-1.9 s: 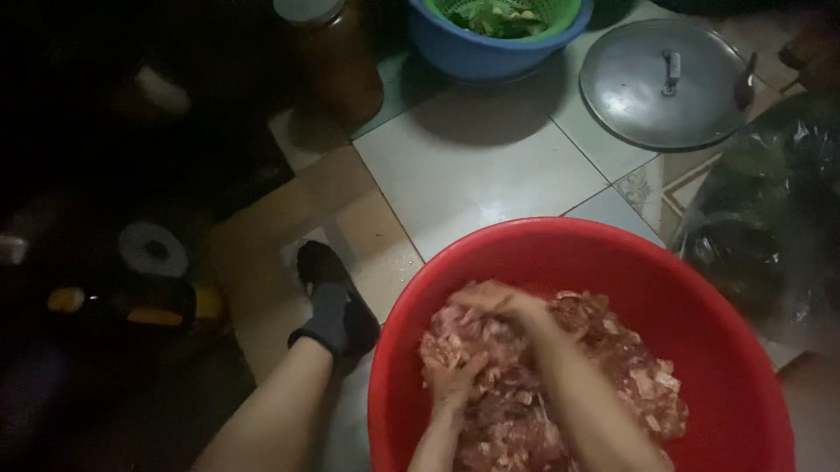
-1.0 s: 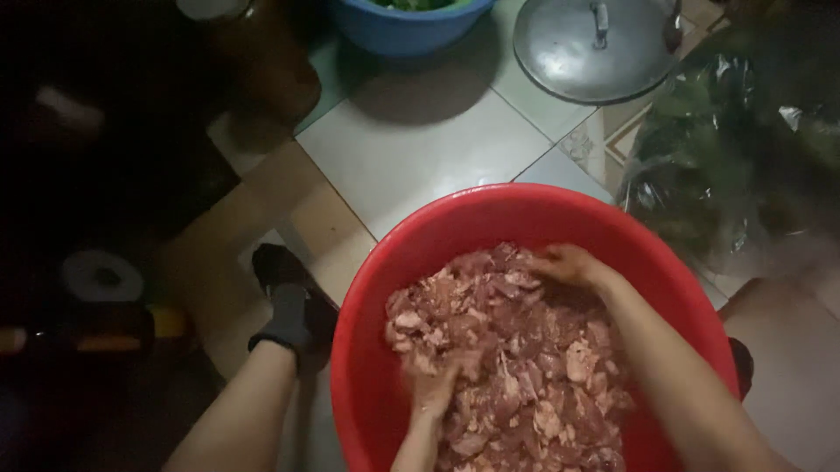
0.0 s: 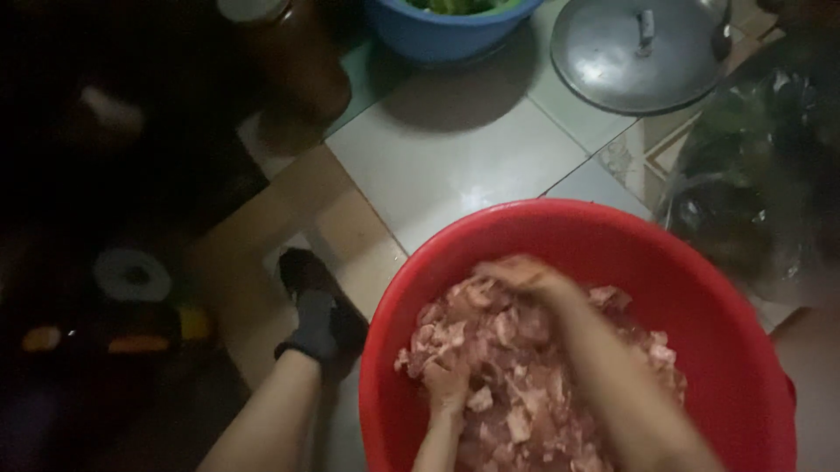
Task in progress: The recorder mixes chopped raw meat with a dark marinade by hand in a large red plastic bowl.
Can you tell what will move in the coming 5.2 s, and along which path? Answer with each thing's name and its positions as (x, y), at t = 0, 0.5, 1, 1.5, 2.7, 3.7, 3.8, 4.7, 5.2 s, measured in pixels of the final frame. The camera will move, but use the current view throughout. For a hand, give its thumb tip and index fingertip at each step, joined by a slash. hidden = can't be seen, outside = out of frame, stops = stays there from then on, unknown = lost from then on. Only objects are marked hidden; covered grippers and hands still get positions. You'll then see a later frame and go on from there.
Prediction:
chopped raw meat: (525, 380) (548, 381) (531, 364) (531, 366) (532, 375) (523, 364) stops
left hand: (470, 352)/(444, 326) (483, 353)/(480, 346) (488, 369)/(473, 363) (507, 379)/(510, 376) (510, 359)/(497, 365) (534, 406)/(525, 381) (522, 384)/(517, 368) (472, 340)/(461, 334) (571, 448)/(515, 383)
right hand: (473, 270)/(479, 277) (508, 335)/(508, 350) (561, 310)/(560, 318) (529, 360)/(533, 322) (526, 328)/(551, 309) (552, 376)/(545, 373) (524, 385)/(520, 383) (554, 305)/(575, 246) (551, 418)/(545, 424)

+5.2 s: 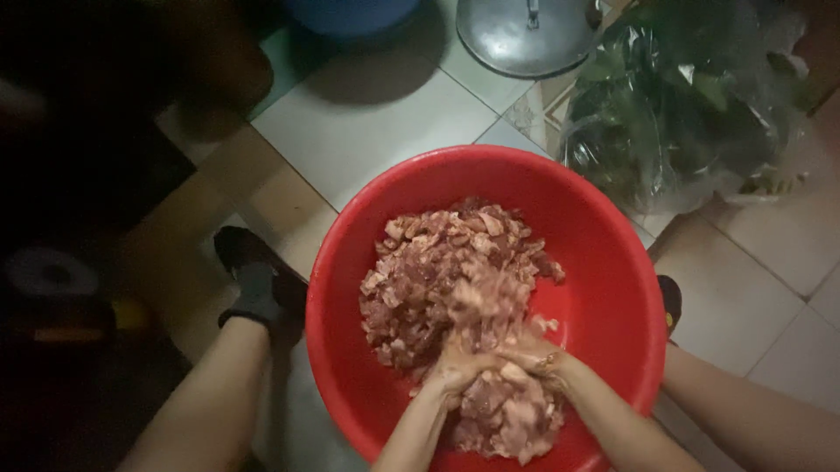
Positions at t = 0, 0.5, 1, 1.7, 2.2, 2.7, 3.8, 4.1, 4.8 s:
chopped raw meat: (463, 315) (464, 305) (463, 308) (462, 297) (464, 311) (460, 291) (462, 307) stops
left hand: (508, 369)/(459, 329) (434, 287)/(433, 281) (512, 385)/(450, 345) (429, 304)/(400, 297) (497, 382)/(462, 345) (421, 288)/(418, 298) (498, 302)/(495, 290) (452, 278)/(454, 278) (493, 294)/(487, 282)
right hand: (491, 350)/(489, 361) (466, 237)/(468, 206) (477, 354)/(507, 328) (465, 252)/(469, 239) (488, 369)/(498, 357) (462, 260)/(472, 235) (496, 311)/(485, 284) (494, 353)/(513, 321) (505, 281)/(507, 275)

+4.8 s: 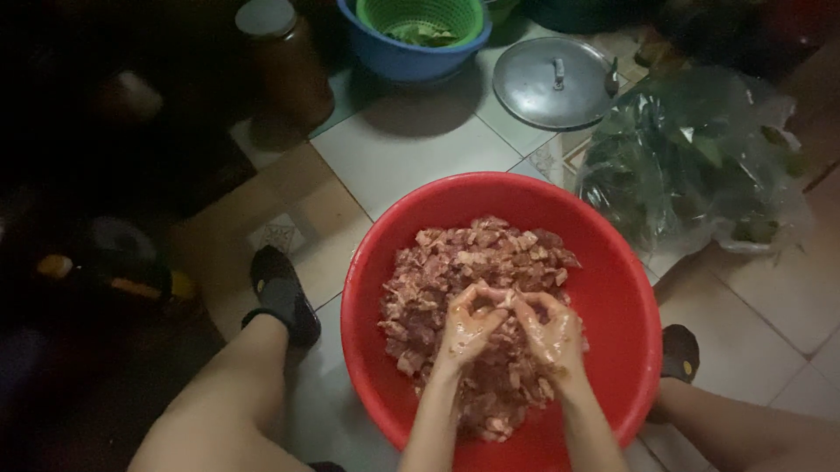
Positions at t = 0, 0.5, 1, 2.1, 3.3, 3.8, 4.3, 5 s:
pale fatty piece of meat: (507, 300) (505, 308) (506, 306) (505, 312) (501, 323) (503, 315) (545, 282) hidden
left hand: (505, 312)/(500, 302) (491, 300)/(484, 290) (504, 310)/(501, 303) (506, 315)/(508, 299) (488, 309)/(495, 322) (496, 310)/(497, 312) (450, 299)/(456, 299) (487, 360)/(468, 354)
right hand: (516, 300)/(519, 297) (526, 312)/(518, 306) (508, 315)/(507, 310) (518, 318)/(509, 300) (510, 318)/(513, 305) (512, 310)/(511, 312) (556, 281)/(557, 285) (516, 327)/(516, 339)

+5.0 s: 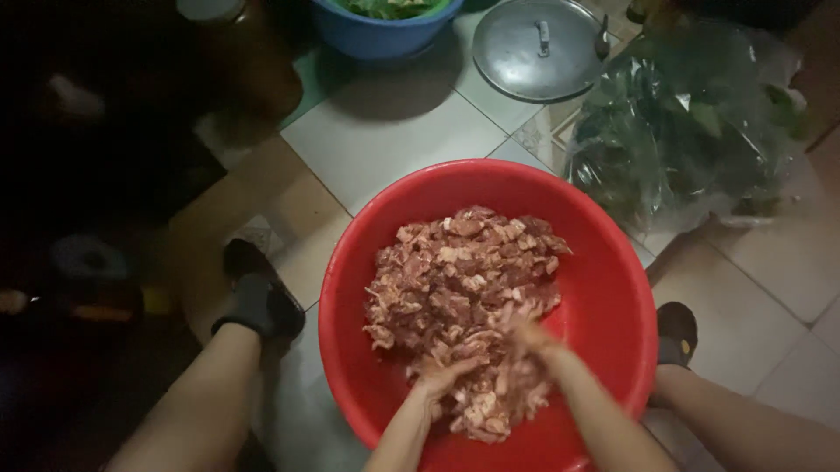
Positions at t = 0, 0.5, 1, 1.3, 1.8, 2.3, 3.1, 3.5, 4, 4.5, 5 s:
left hand: (479, 360)/(461, 351) (481, 353)/(455, 334) (446, 359)/(432, 361) (510, 428)/(512, 431) (470, 359)/(467, 367) (478, 374)/(482, 390) (444, 321)/(425, 335) (436, 352)/(409, 296) (481, 374)/(478, 372) (400, 269)/(401, 256) (393, 252)/(391, 242)
right hand: (509, 323)/(509, 333) (498, 322)/(487, 332) (512, 301)/(552, 275) (476, 388)/(484, 406) (484, 315)/(484, 311) (504, 334)/(519, 324) (447, 274)/(435, 259) (502, 363)/(502, 367) (544, 400)/(549, 373) (440, 301)/(445, 280) (456, 247)/(451, 239)

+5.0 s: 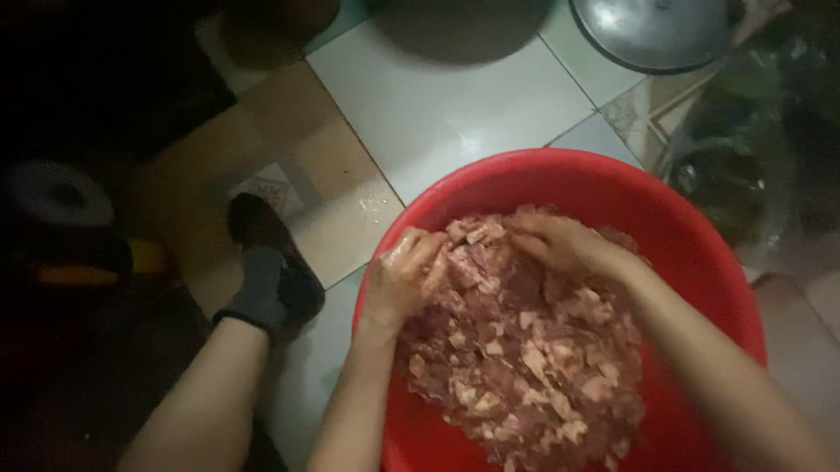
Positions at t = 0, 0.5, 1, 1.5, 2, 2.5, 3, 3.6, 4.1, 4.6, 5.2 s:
chopped raw meat: (522, 334) (535, 332) (527, 339) (525, 339) (547, 328) (538, 330) (557, 363) (553, 379) (555, 349) (554, 375) (578, 394)
left hand: (442, 252)/(442, 239) (432, 243)/(431, 238) (434, 236)/(431, 231) (429, 238)/(428, 232) (429, 236)/(428, 231) (431, 236)/(430, 231) (500, 292)/(492, 285) (527, 293)/(520, 269) (543, 309)/(548, 295) (570, 373)/(564, 348) (609, 372)/(602, 353)
right hand: (517, 243)/(508, 227) (468, 398)/(450, 379) (535, 311)/(536, 306) (448, 309)/(441, 295) (506, 460)/(493, 438) (524, 319)/(533, 317) (551, 392)/(541, 346) (614, 351)/(614, 315) (629, 420)/(626, 362) (671, 394)/(670, 366) (625, 380)/(617, 379)

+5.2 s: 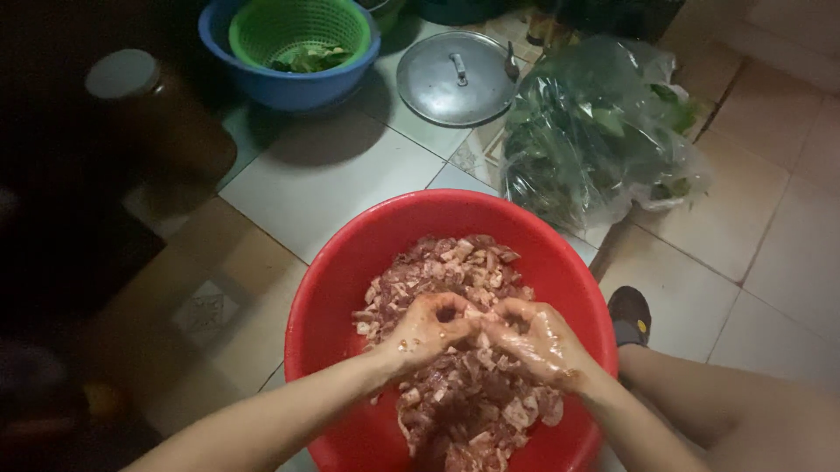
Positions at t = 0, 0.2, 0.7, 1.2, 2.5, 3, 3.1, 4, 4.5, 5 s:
pale fatty piece of meat: (483, 325) (484, 326) (471, 317) (478, 326) (467, 332) (479, 335) (489, 347) (477, 332) hidden hidden
left hand: (477, 326)/(474, 317) (474, 325)/(471, 321) (453, 311)/(455, 306) (473, 330)/(472, 329) (466, 335)/(459, 335) (477, 332)/(471, 325) (478, 337)/(468, 333) (477, 343)/(461, 336) (409, 382)/(404, 345) (431, 312)/(394, 282)
right hand: (488, 327)/(489, 332) (494, 329)/(491, 333) (510, 324)/(500, 321) (484, 334)/(485, 331) (476, 340)/(485, 333) (481, 324)/(474, 338) (492, 316)/(482, 329) (480, 332)/(477, 333) (492, 368)/(462, 346) (461, 273)/(477, 254)

